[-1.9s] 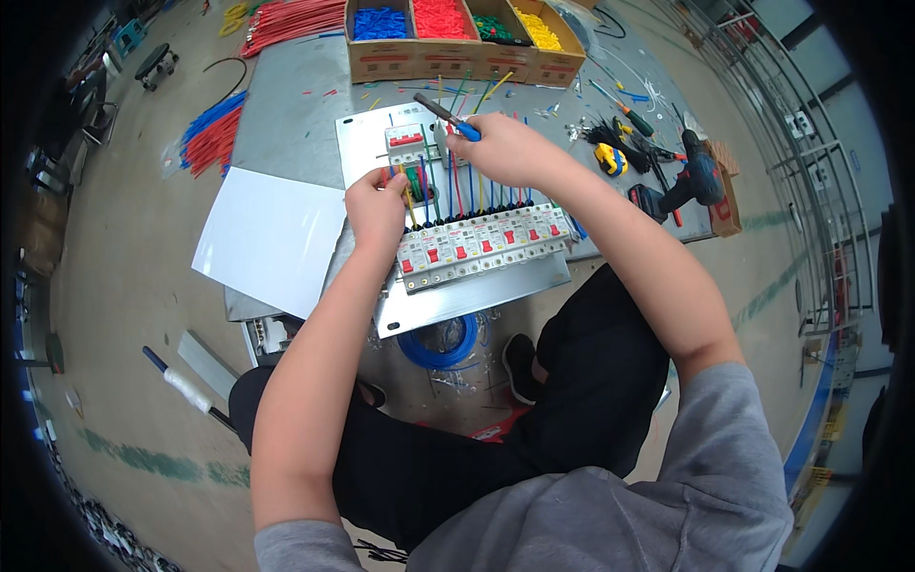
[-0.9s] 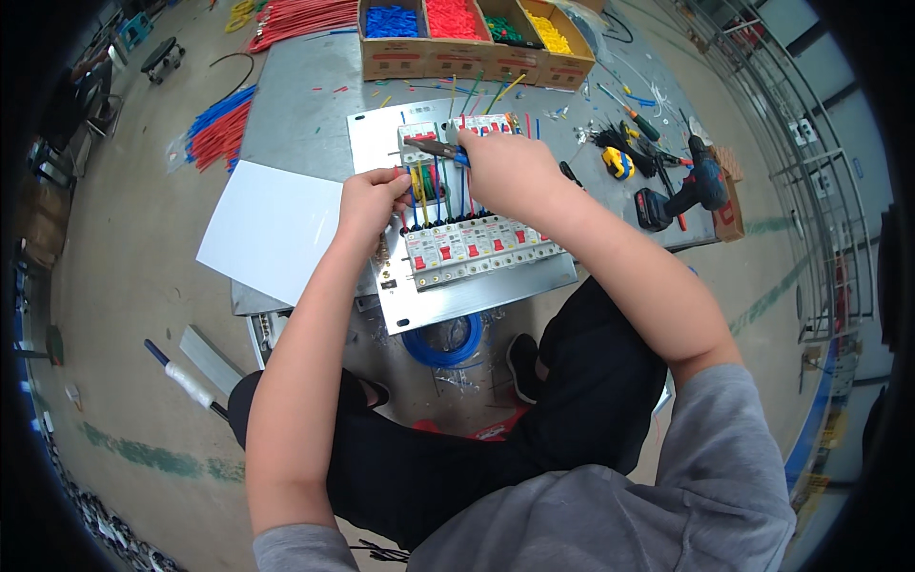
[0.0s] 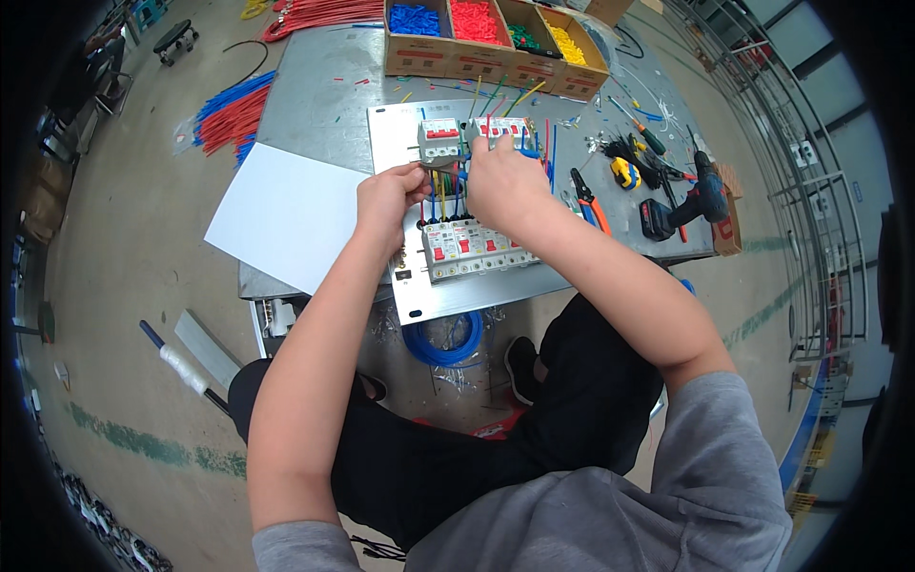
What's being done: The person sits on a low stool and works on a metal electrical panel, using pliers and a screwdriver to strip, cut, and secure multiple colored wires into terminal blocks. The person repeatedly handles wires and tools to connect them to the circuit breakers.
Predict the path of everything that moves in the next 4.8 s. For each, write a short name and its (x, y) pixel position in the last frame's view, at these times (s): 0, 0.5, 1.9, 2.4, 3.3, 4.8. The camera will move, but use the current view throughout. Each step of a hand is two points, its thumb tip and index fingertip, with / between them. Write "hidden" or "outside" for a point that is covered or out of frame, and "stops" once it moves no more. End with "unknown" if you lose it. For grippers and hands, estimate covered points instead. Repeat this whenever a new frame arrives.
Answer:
blue-handled cutting pliers: (457, 164) (456, 165) (477, 204) (512, 161) (520, 136) (485, 156)
left hand: (419, 170)/(425, 164) (422, 172)/(429, 168) (424, 175)/(430, 182) (434, 183)/(434, 184) (456, 175)/(450, 175) (452, 168)/(450, 165)
right hand: (484, 188)/(491, 156) (484, 189)/(489, 158) (491, 226)/(513, 220) (516, 185)/(536, 187) (516, 154)/(529, 157) (504, 178)/(508, 151)

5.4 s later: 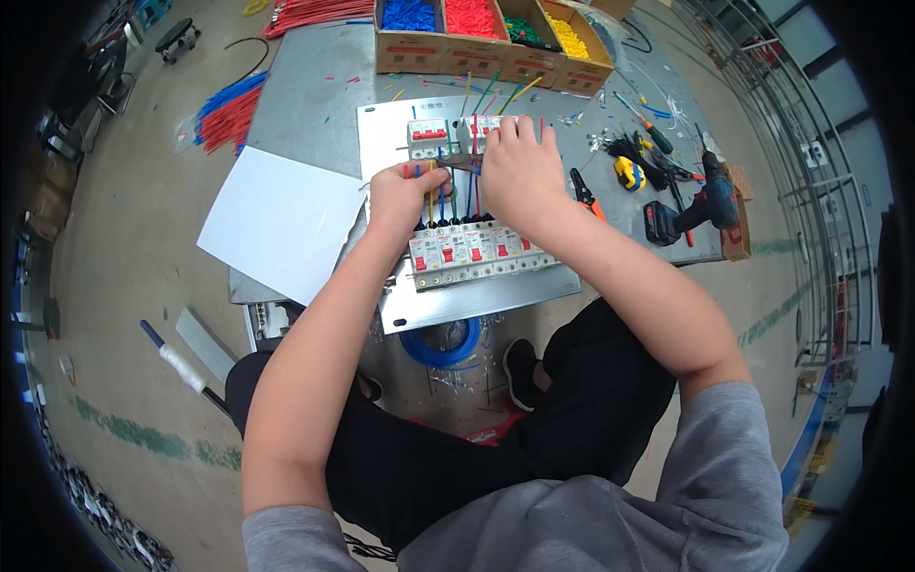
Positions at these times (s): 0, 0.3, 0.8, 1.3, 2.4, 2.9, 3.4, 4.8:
blue-handled cutting pliers: (476, 163) (475, 161) (488, 141) (533, 115) (505, 127) (510, 145) (498, 153) (495, 159)
right hand: (500, 166)/(503, 144) (495, 173)/(502, 158) (498, 164)/(512, 152) (531, 146)/(537, 145) (481, 143)/(497, 166) (528, 162)/(530, 138) (515, 179)/(521, 151) (509, 173)/(520, 154)

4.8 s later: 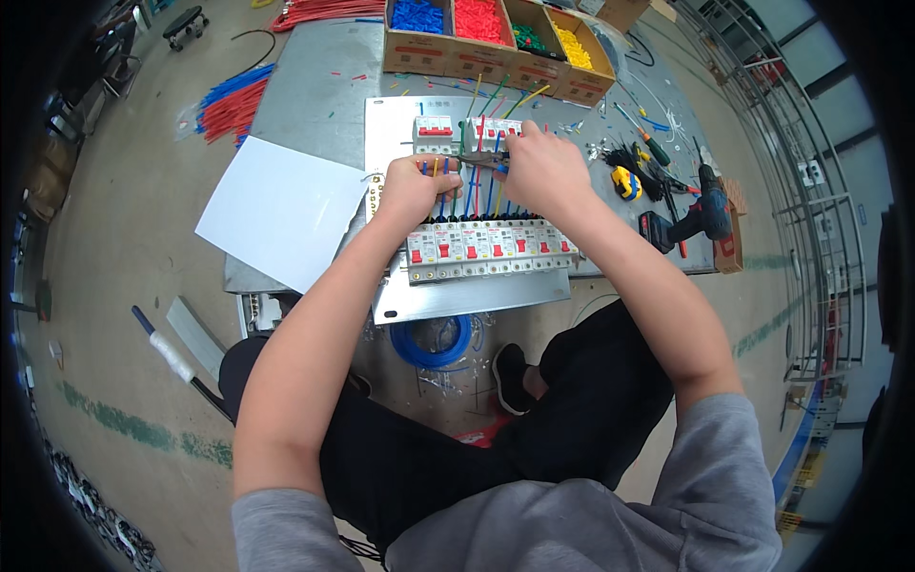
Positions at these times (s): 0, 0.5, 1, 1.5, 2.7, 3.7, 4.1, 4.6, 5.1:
blue-handled cutting pliers: (496, 160) (494, 144) (582, 163) (583, 206) stops
left hand: (456, 177)/(456, 167) (455, 177)/(454, 167) (446, 172)/(444, 166) (441, 169)/(442, 166) (430, 231)/(403, 205) (438, 215)/(415, 194) (437, 210)/(413, 192) (428, 203)/(411, 193) (426, 196)/(416, 205)
right hand: (508, 176)/(521, 157) (504, 159)/(518, 143) (571, 181)/(593, 183) (560, 198)/(576, 193) (452, 185)/(452, 180) (450, 173)/(454, 171) (446, 165)/(456, 162) (444, 164)/(450, 162) (548, 213)/(543, 208)

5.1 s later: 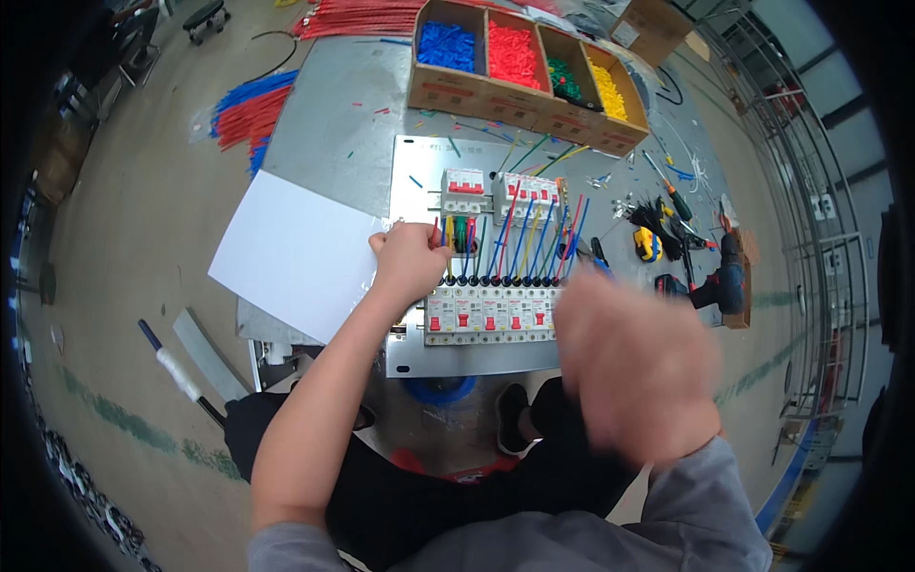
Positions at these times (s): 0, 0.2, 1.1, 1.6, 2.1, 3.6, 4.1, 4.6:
left hand: (445, 255)/(435, 265) (446, 253)/(438, 261) (467, 253)/(454, 258) (463, 244)/(455, 245) (459, 236)/(451, 234) (461, 236)/(455, 233) (462, 235)/(455, 233) (463, 256)/(443, 230)
right hand: (579, 408)/(575, 400) outside (615, 400)/(580, 417) (487, 251)/(490, 245) (475, 237)/(480, 243) (474, 236)/(477, 228) (474, 237)/(477, 232) (593, 251)/(603, 245)

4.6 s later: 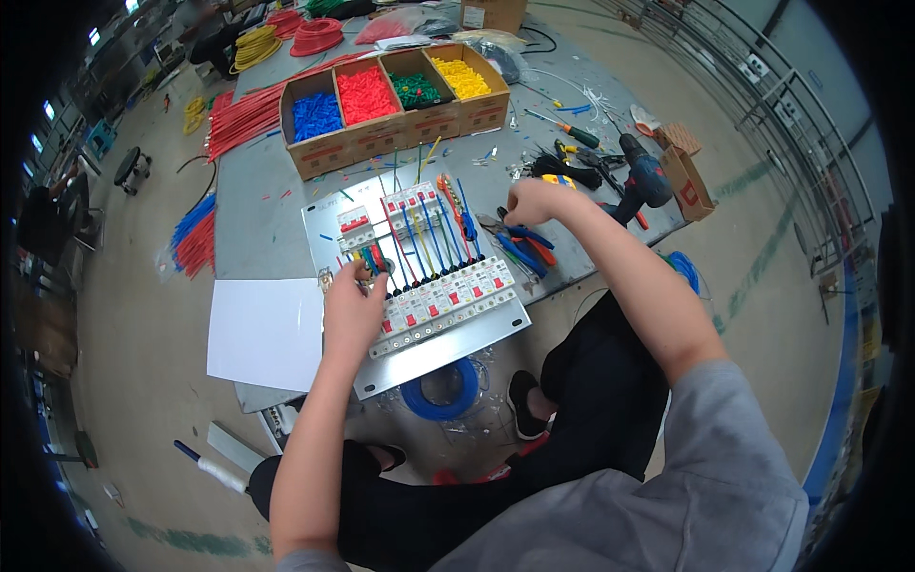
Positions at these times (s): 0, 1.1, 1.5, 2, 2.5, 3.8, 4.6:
blue-handled cutting pliers: (515, 233) (541, 201) (544, 200) (542, 199) (502, 165) (427, 212) (421, 202)
left hand: (381, 278)/(359, 265) (373, 250)/(379, 249) (375, 248)/(381, 249) (376, 245)/(383, 247) (379, 244)/(383, 243) (384, 246)/(385, 241) (391, 252)/(395, 258)
right hand: (504, 221)/(515, 211) (546, 221)/(564, 195) (516, 254)/(540, 232) (547, 222)/(564, 206) (481, 182)/(485, 195) (451, 226)/(453, 195) (426, 219)/(439, 206)

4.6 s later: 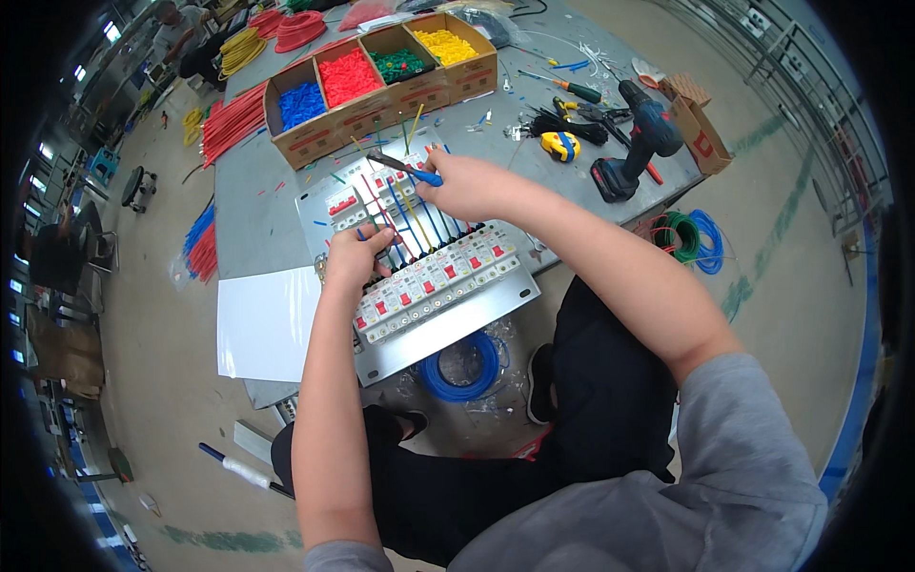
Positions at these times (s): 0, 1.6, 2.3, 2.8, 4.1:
blue-handled cutting pliers: (412, 172) (419, 196) (423, 178) (386, 190) (440, 190)
left hand: (390, 229)/(396, 234) (397, 227)/(394, 213) (398, 223)/(396, 214) (391, 226)/(391, 219) (397, 216)/(397, 209)
right hand: (419, 189)/(435, 175) (455, 209)/(446, 174) (451, 186)/(448, 166) (394, 206)/(400, 202) (470, 192)/(459, 170)

